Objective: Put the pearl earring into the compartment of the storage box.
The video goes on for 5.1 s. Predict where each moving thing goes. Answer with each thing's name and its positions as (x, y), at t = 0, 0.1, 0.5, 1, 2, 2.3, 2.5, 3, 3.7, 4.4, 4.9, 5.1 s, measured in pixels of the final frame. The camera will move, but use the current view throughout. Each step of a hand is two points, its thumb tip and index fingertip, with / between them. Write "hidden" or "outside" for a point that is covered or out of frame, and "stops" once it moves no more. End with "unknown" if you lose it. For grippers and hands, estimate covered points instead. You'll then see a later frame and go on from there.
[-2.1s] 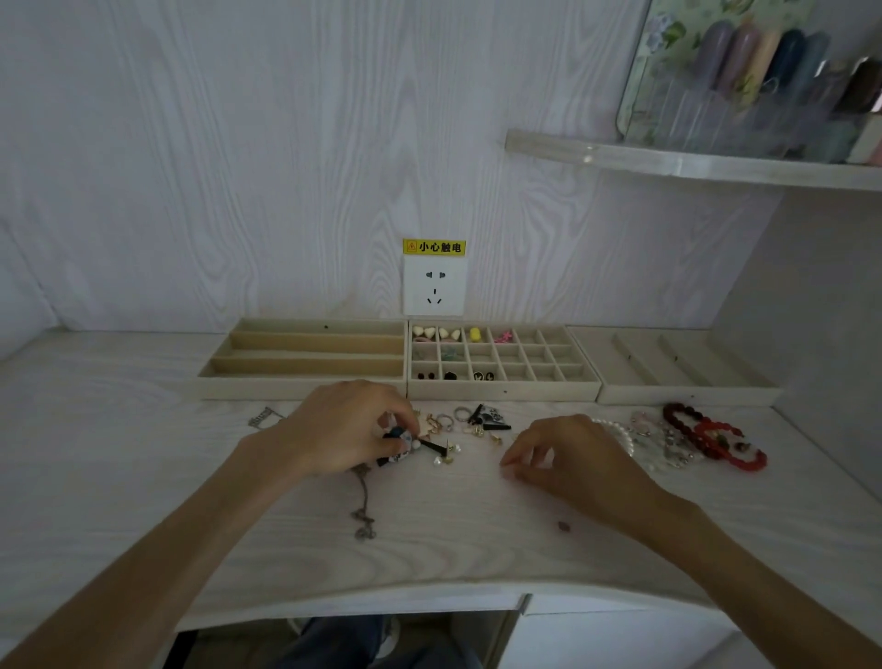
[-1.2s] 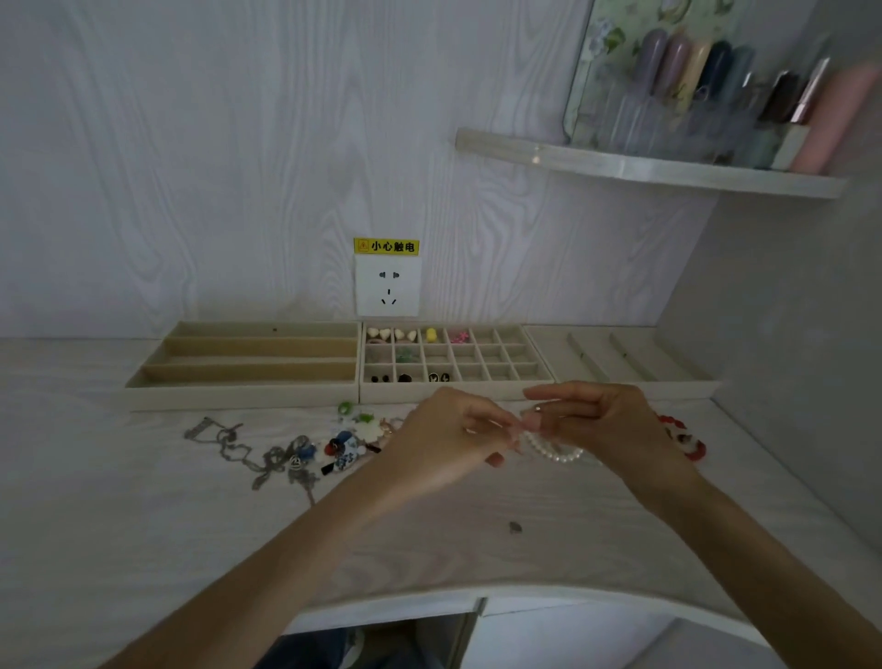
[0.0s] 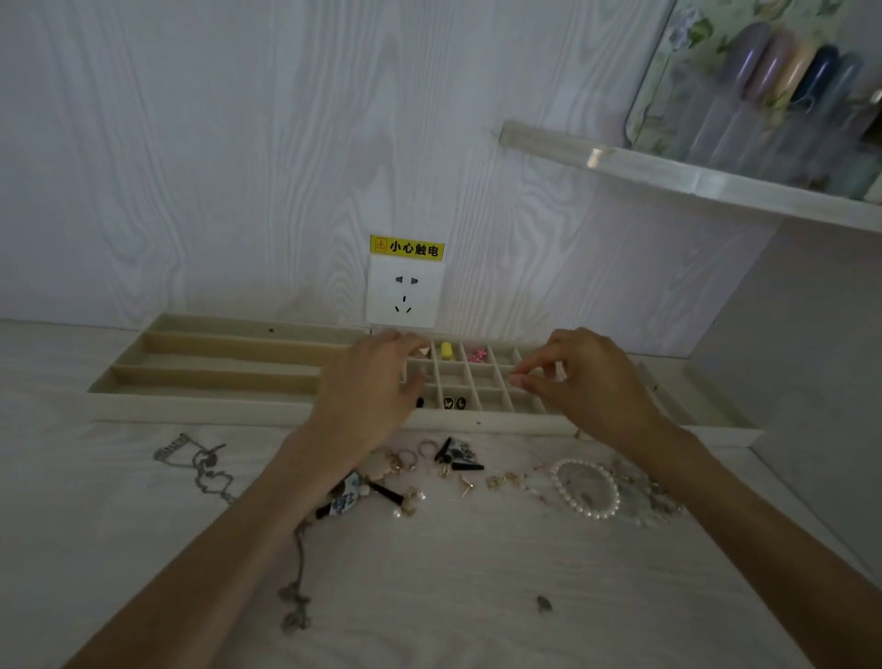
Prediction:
small silver earring: (509, 379) (509, 377) (486, 400) (485, 401) hidden hidden hidden hidden (487, 403) stops
small silver earring: (543, 603) (543, 603) (543, 603) (543, 603) (543, 603) (543, 609) (539, 571) (524, 489) (509, 386) (488, 403) (495, 404) (496, 401)
left hand: (426, 364)/(435, 335) (402, 358)/(406, 330) (395, 367)/(388, 338) (398, 367)/(390, 338) (495, 543)/(516, 534) (507, 596)/(533, 590) (522, 596)/(541, 573) (535, 496)/(534, 508) (438, 406)/(456, 389) (433, 410)/(454, 396) (474, 369)/(498, 368) (487, 376)/(503, 372)
right hand: (509, 376)/(509, 369) (504, 378)/(505, 370) (482, 398)/(485, 393) (476, 399)/(475, 389) (547, 595)/(534, 572) (541, 625)/(533, 605) (541, 574)/(531, 575) (533, 504)/(525, 485) (500, 384)/(501, 376) (489, 393)/(491, 387) (536, 370)/(501, 383) (535, 385)/(489, 393)

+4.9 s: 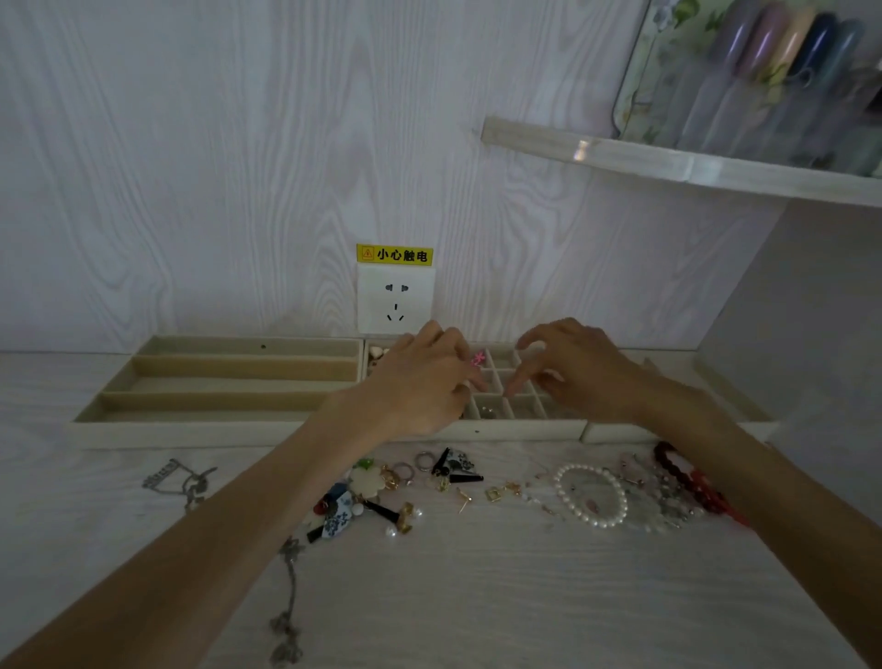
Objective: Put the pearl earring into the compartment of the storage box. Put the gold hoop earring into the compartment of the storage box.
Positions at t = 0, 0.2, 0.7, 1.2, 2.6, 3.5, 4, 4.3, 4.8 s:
black and gold earring: (463, 498) (463, 498) (463, 498) (463, 498) (463, 498) (450, 484) (444, 479) (438, 464) (434, 386)
left hand: (468, 377)/(494, 375) (482, 383)/(501, 377) (483, 386)/(497, 388) (483, 385)/(503, 386) (440, 366)/(477, 365) (401, 478)/(418, 476) (438, 490)/(455, 466) (437, 479)/(447, 459) (373, 390)/(406, 371)
right hand: (534, 375)/(498, 390) (533, 390)/(486, 400) (522, 402)/(474, 408) (525, 393)/(481, 404) (557, 367)/(517, 365) (451, 499)/(446, 483) (447, 493)/(425, 493) (443, 467)/(442, 459) (429, 378)/(432, 371)

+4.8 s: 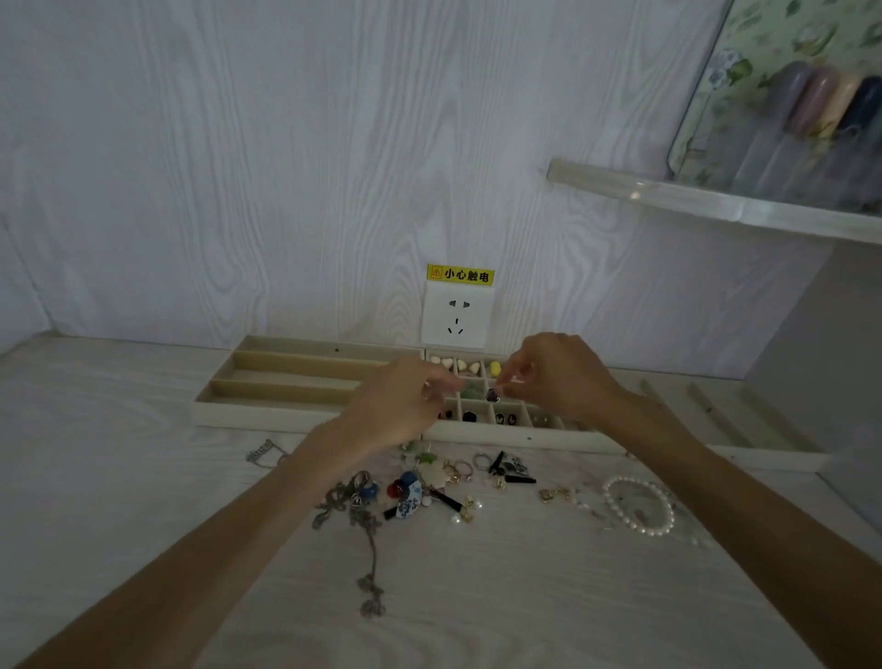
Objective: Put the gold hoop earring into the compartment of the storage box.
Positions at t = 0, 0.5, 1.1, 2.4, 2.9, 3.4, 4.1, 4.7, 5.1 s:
black and gold earring: (492, 393) (482, 416) stops
left hand: (440, 393)/(469, 378) (442, 387)/(465, 386) (469, 383)/(485, 384) (478, 387)/(488, 405) (469, 391)/(470, 404) (467, 389)/(475, 409) (436, 395)/(451, 413) (457, 380)/(477, 398) (469, 392)/(479, 401)
right hand: (490, 385)/(492, 380) (473, 403)/(476, 397) (482, 395)/(488, 396) (515, 384)/(472, 405) (508, 394)/(469, 412) (517, 386)/(476, 403) (525, 450)/(495, 451) (489, 390)/(474, 399) (487, 391)/(482, 400)

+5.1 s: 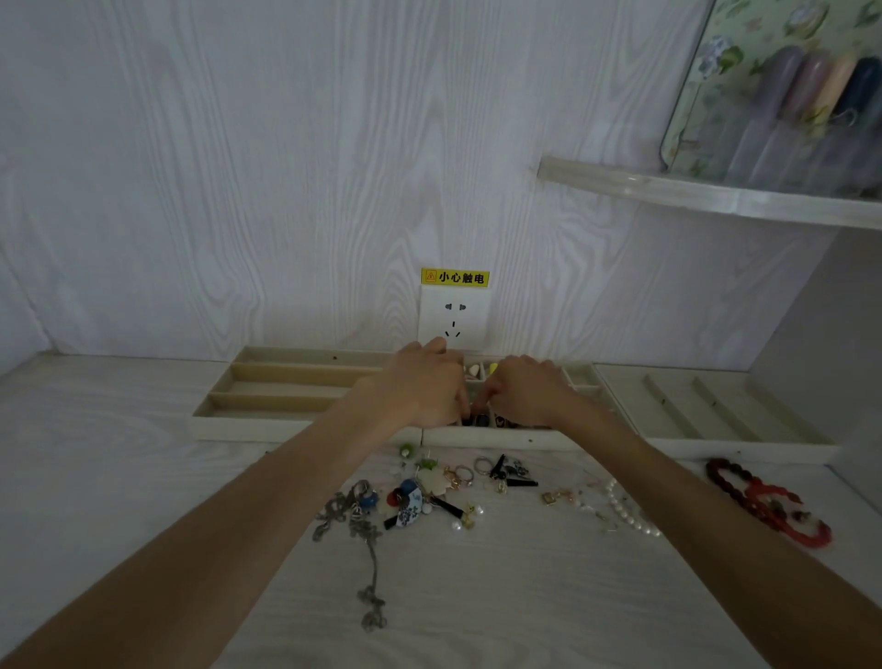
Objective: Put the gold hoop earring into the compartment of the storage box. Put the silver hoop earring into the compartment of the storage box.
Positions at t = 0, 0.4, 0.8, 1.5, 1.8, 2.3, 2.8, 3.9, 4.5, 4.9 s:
pearl and gold earring: (474, 510) (474, 510) (474, 510) (474, 510) (474, 510) (474, 510) (474, 510) (477, 513) (540, 477) (566, 458)
left hand: (467, 396)/(478, 405) (466, 383)/(477, 391) (462, 391)/(476, 398) (453, 394)/(480, 402) (450, 395)/(479, 403) (467, 394)/(460, 402) (466, 393)/(457, 400) (443, 517)/(473, 485) (545, 474)/(552, 473) (574, 451)/(578, 455)
right hand: (487, 394)/(482, 403) (498, 387)/(484, 397) (491, 393)/(487, 402) (522, 388)/(506, 393) (518, 394)/(490, 399) (504, 395)/(474, 405) (496, 398)/(474, 407) (478, 512)/(467, 509) (545, 472)/(521, 463) (575, 462)/(567, 448)

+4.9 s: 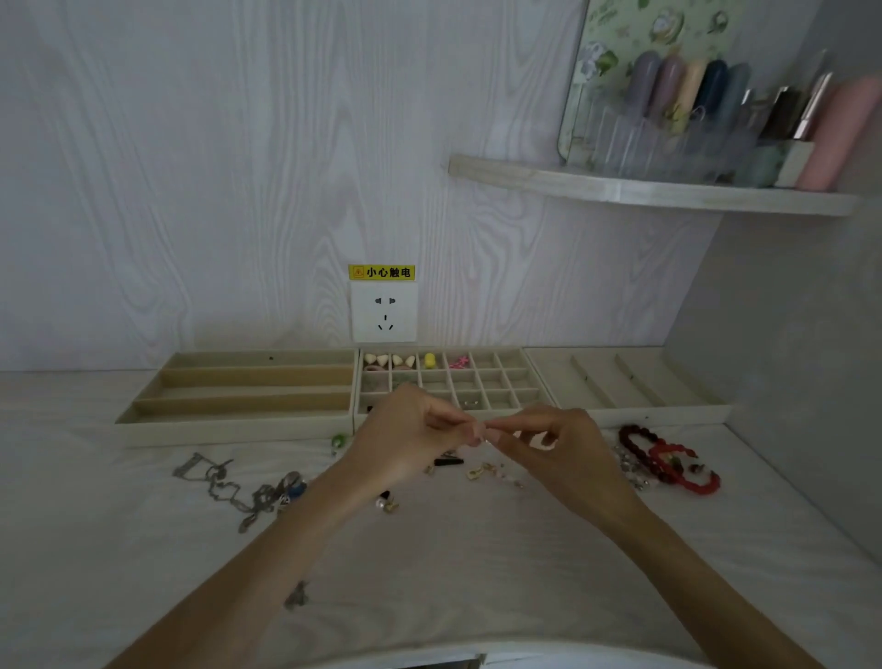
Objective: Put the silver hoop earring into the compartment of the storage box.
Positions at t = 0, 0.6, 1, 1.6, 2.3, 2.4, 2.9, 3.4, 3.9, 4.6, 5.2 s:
pearl and gold earring: (482, 433) (501, 352) (485, 361) (487, 364) hidden hidden hidden hidden hidden hidden hidden
pearl and gold earring: (386, 505) (386, 505) (386, 505) (386, 505) (386, 505) (386, 505) (386, 505) (374, 500) (410, 457) (472, 399) (485, 358)
left hand: (485, 425)/(491, 428) (364, 361)/(376, 354) (352, 361)/(363, 354) (366, 370)/(380, 360) (363, 385)/(376, 372) (359, 411)/(375, 398) (346, 508)/(366, 488) (379, 518)/(380, 487) (400, 468)/(401, 455) (475, 383)/(475, 372) (373, 319)/(389, 337)
right hand: (485, 434)/(477, 422) (495, 346)/(498, 340) (484, 359)/(485, 352) (478, 358)/(485, 354) (447, 423)/(437, 414) (423, 454)/(408, 439) (368, 491)/(354, 484) (371, 483)/(380, 523) (410, 454)/(395, 486) (472, 395)/(473, 392) (485, 352)/(486, 353)

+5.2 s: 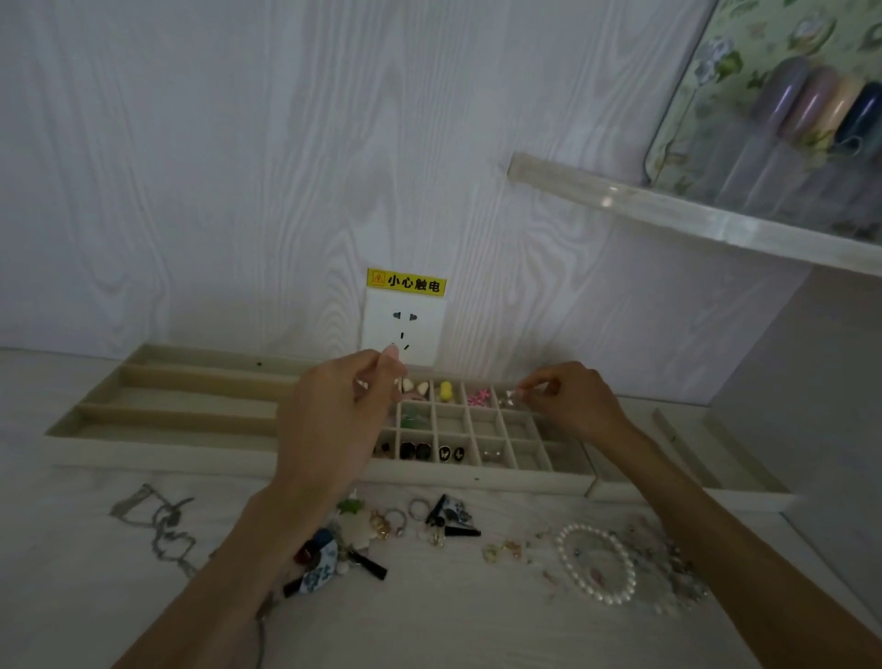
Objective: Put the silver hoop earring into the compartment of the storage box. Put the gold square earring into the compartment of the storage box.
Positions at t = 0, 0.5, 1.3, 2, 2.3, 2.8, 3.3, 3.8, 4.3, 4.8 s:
gold square earring: (491, 553) (491, 553) (491, 553) (491, 553) (491, 553) (491, 553) (502, 544) (516, 541) (519, 543) (533, 531)
left hand: (393, 344)/(409, 367) (399, 352)/(416, 378) (407, 356)/(424, 377) (410, 356)/(428, 380) (408, 355)/(425, 379) (448, 460)/(452, 491) (452, 554)/(470, 541) (529, 571)/(539, 564) (534, 544)/(529, 570) (537, 538)/(542, 526)
right hand: (512, 391)/(513, 391) (514, 399)/(516, 400) (533, 397)/(511, 408) (530, 390)/(502, 396) (559, 372)/(518, 389) (553, 555)/(531, 530) (497, 537)/(490, 527) (524, 528)/(503, 521) (525, 532)/(519, 528) (531, 531)/(532, 528)

